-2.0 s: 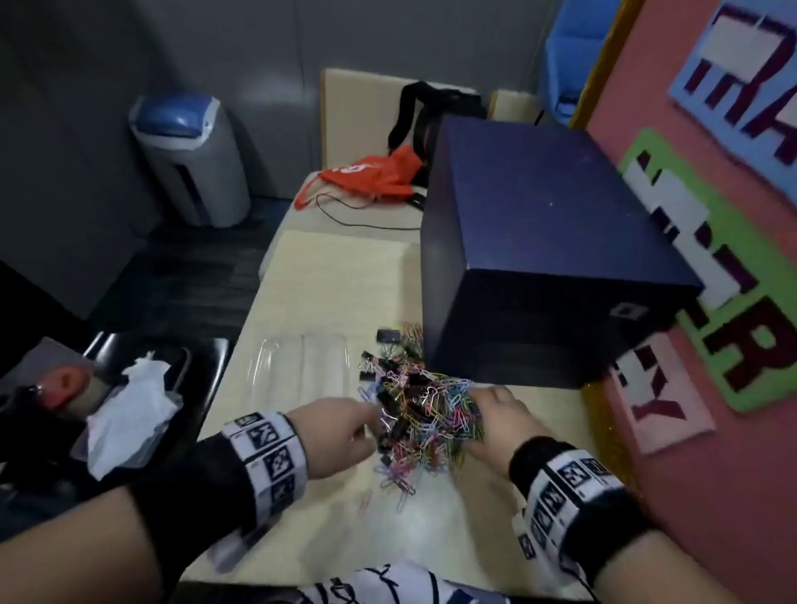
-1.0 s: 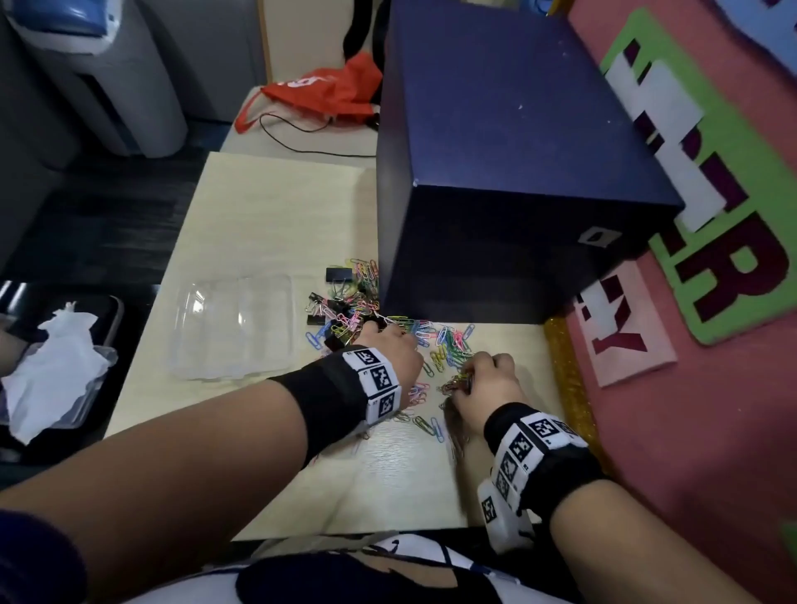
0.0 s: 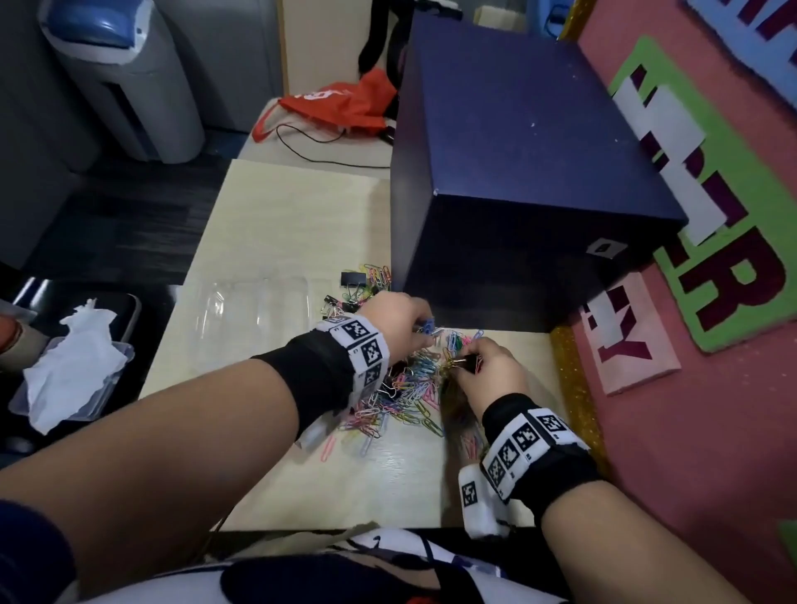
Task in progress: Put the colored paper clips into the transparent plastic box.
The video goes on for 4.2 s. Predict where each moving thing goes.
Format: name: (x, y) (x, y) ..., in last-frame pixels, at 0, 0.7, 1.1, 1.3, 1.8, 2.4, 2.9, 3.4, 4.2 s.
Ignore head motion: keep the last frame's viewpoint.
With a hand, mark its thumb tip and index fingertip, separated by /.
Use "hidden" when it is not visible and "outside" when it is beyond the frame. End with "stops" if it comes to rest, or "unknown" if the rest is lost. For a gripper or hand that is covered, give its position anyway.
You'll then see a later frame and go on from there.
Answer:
transparent plastic box: (253, 319) (253, 319) (253, 319) (253, 319) (253, 319) (252, 327) (253, 326) (239, 340) (246, 346)
pile of colored paper clips: (413, 380) (404, 381) (404, 381) (393, 378) (391, 377) (354, 365) stops
left hand: (435, 335)/(428, 322) (399, 327)/(397, 325) (395, 325)/(393, 322) (399, 324)/(397, 320) (388, 322)/(385, 320) (247, 292)/(237, 308) (237, 299)/(247, 297) (232, 318)/(226, 321) (228, 325)/(216, 333)
right hand: (460, 367)/(459, 354) (460, 352)/(470, 337) (460, 352)/(467, 335) (422, 405)/(417, 340) (453, 370)/(433, 360) (396, 342)/(390, 330) (366, 339)/(355, 334) (325, 344)/(321, 335) (368, 337)/(365, 335)

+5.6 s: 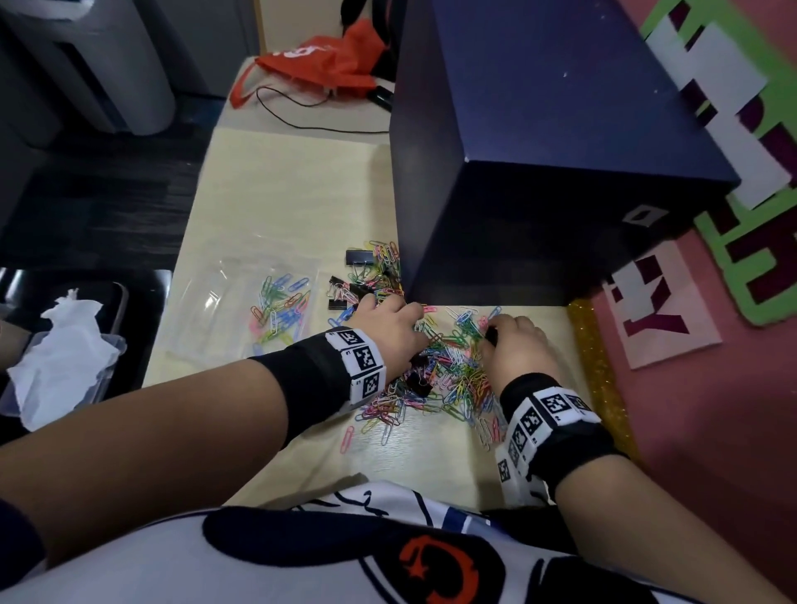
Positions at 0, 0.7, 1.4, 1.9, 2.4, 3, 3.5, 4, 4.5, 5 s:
pile of colored paper clips: (438, 371) (433, 374) (436, 380) (436, 380) (436, 380) (428, 382) (437, 376) (416, 381) (403, 384) (430, 383)
black binder clip: (492, 335) (525, 324) (525, 324) (536, 320) (545, 316) stops
black binder clip: hidden hidden hidden hidden hidden (441, 313) (469, 316) stops
black binder clip: hidden hidden hidden hidden hidden hidden hidden (455, 313) (435, 318) (435, 318)
left hand: (413, 359)/(421, 339) (412, 357)/(424, 352) (424, 335)/(414, 329) (416, 340)/(408, 332) (420, 337)/(407, 332) (430, 315)/(444, 287) (416, 384)/(424, 364) (447, 307)/(449, 294) (399, 368)/(408, 342) (397, 426)/(422, 368)
right hand: (485, 332)/(495, 317) (481, 369)/(449, 343) (512, 370)/(516, 361) (510, 352)/(499, 328) (511, 345)/(502, 319) (478, 362)/(456, 331) (462, 417)/(471, 365) (455, 410)/(460, 352) (415, 388)/(424, 347) (474, 363)/(459, 346)

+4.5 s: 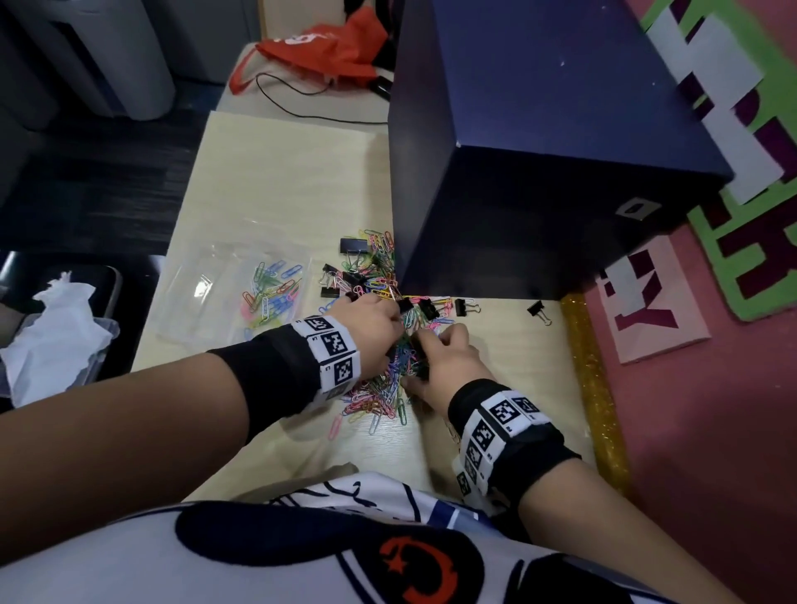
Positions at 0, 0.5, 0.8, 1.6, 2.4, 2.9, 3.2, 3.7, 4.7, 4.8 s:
transparent plastic box: (234, 293) (234, 293) (234, 293) (263, 305) (268, 324) (266, 320) (254, 298) stops
pile of colored paper clips: (392, 371) (419, 371) (414, 370) (356, 358) (356, 358) (356, 358) (356, 358) (381, 372) (419, 382) (419, 382)
left hand: (390, 356)/(399, 332) (386, 415)/(413, 357) (396, 362)/(405, 357) (285, 264)/(274, 264) (246, 296)/(260, 277) (245, 287)/(256, 268) (325, 297)/(330, 286) (346, 364)/(360, 345) (380, 359)/(383, 353) (381, 356)/(385, 350)
right hand: (406, 377)/(416, 337) (465, 354)/(451, 337) (439, 367)/(441, 341) (422, 361)/(423, 328) (328, 310)/(337, 299) (373, 293)/(373, 297) (415, 349)/(408, 332) (404, 359)/(399, 332) (506, 332)/(517, 316) (492, 341)/(489, 324)

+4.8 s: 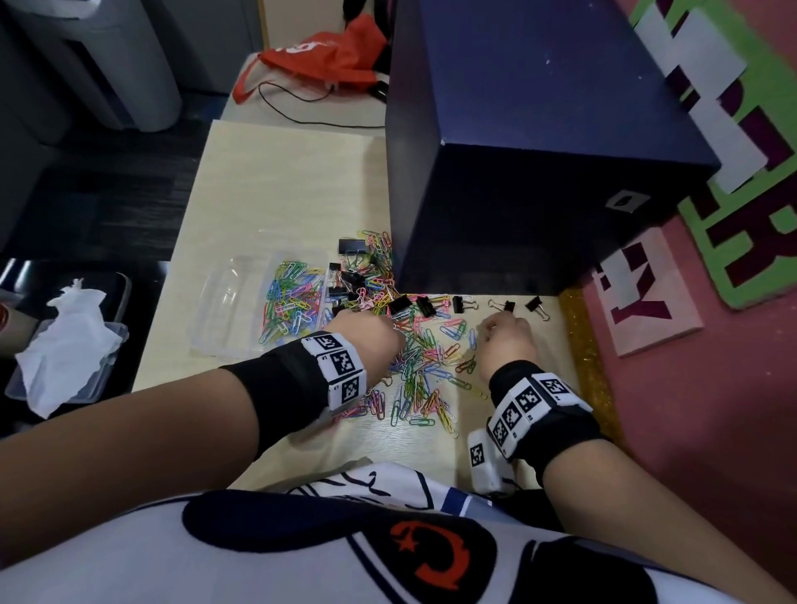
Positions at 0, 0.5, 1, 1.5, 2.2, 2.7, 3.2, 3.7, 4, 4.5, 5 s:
pile of colored paper clips: (417, 371) (417, 371) (417, 371) (402, 376) (367, 369) (367, 369) (375, 372) (335, 360) (335, 360) (335, 360) (364, 371)
black binder clip: hidden (411, 323) (461, 324) stops
left hand: (380, 352)/(384, 346) (402, 321)/(412, 310) (393, 364)/(408, 322) (397, 351)/(408, 344) (366, 308)/(375, 301) (348, 330)/(363, 329) (378, 329)/(388, 322) (391, 314)/(394, 298) (320, 283)/(307, 274) (278, 282)/(283, 290) (351, 367)/(372, 349)
right hand: (490, 336)/(487, 320) (426, 344)/(426, 323) (481, 340)/(484, 341) (410, 386)/(422, 348) (418, 333)/(414, 324) (431, 327)/(427, 323) (396, 379)/(411, 332) (427, 336)/(418, 319) (365, 304)/(363, 293) (343, 273)/(325, 253) (414, 365)/(386, 334)

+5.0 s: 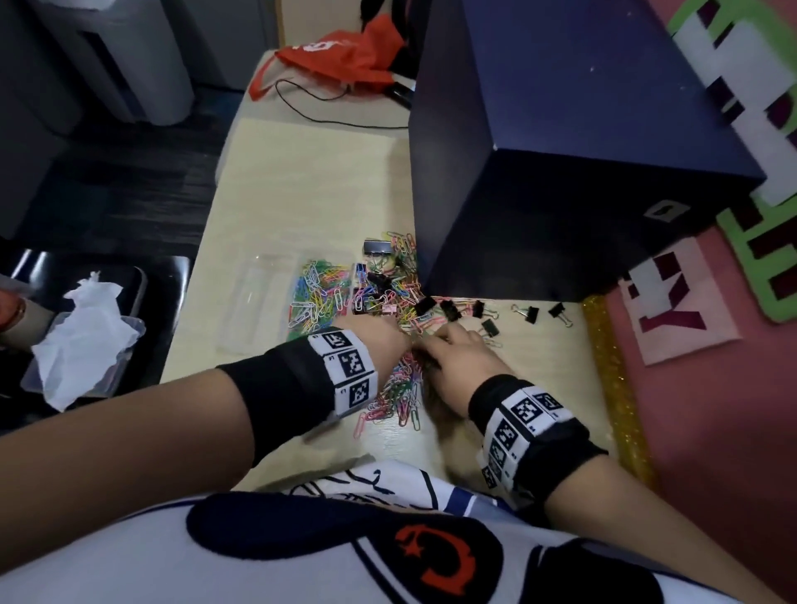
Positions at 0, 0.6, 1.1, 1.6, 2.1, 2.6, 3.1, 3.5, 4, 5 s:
pile of colored paper clips: (401, 374) (403, 382) (403, 382) (449, 383) (440, 381) (440, 383) (440, 383) (440, 383) (440, 383) (433, 383)
black binder clip: (478, 309) (478, 309) (478, 309) (478, 309) (478, 309) (479, 346) (497, 333) (513, 322) hidden hidden
black binder clip: (450, 310) (450, 310) (450, 310) (450, 310) (450, 310) (450, 310) (450, 310) (451, 328) hidden hidden
black binder clip: (489, 329) (489, 329) (489, 329) (489, 329) hidden hidden hidden hidden hidden (510, 346)
black binder clip: hidden hidden (451, 319) (532, 319) stops
left hand: (379, 369)/(398, 351) (378, 332)/(392, 311) (433, 333)/(447, 298) (432, 392)/(444, 358) (401, 392)/(427, 353) (401, 370)/(418, 356) (395, 368)/(411, 358) (393, 371)/(411, 359) (397, 365)/(409, 359) (404, 357)/(414, 350)
right hand: (440, 368)/(411, 336) (429, 366)/(417, 354) (454, 332)/(455, 332) (490, 366)/(473, 340) (480, 350)/(472, 325) (469, 348)/(477, 332) (485, 322)/(488, 309) (449, 338)/(451, 317) (486, 333)/(471, 293) (496, 379)/(501, 360)

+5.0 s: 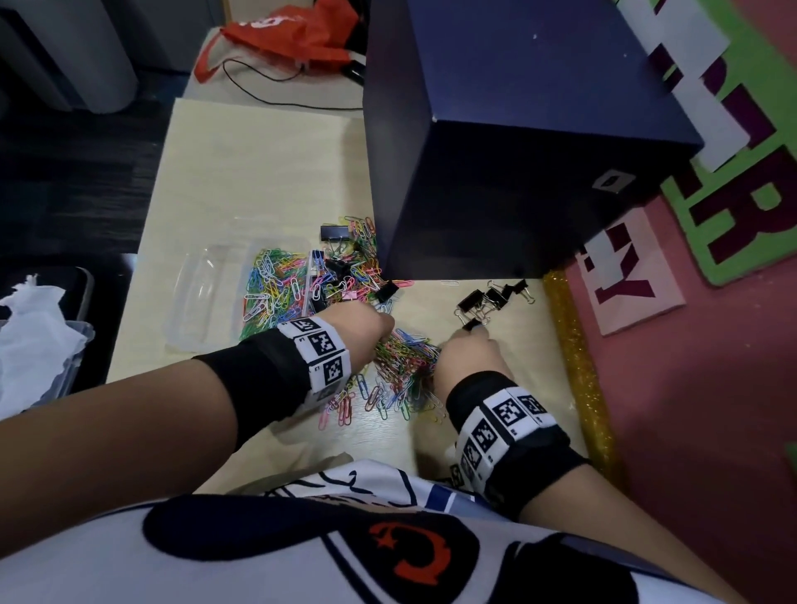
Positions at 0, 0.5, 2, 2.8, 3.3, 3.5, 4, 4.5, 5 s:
pile of colored paper clips: (396, 367) (383, 368) (364, 372) (341, 356) (341, 356) (341, 356) (377, 369) (367, 362) (363, 364)
left hand: (367, 344)/(377, 336) (366, 344)/(374, 333) (363, 331)/(368, 318) (243, 282)/(243, 275) (224, 289)/(236, 282) (245, 271)/(254, 261) (330, 388)/(354, 345) (342, 320)/(351, 312) (352, 393)/(354, 340)
right hand: (461, 358)/(465, 340) (441, 355)/(441, 327) (390, 356)/(421, 334) (394, 314)/(378, 306) (301, 262)/(301, 233) (386, 306)/(383, 304) (413, 419)/(425, 350) (408, 380)/(417, 336) (388, 371)/(377, 335)

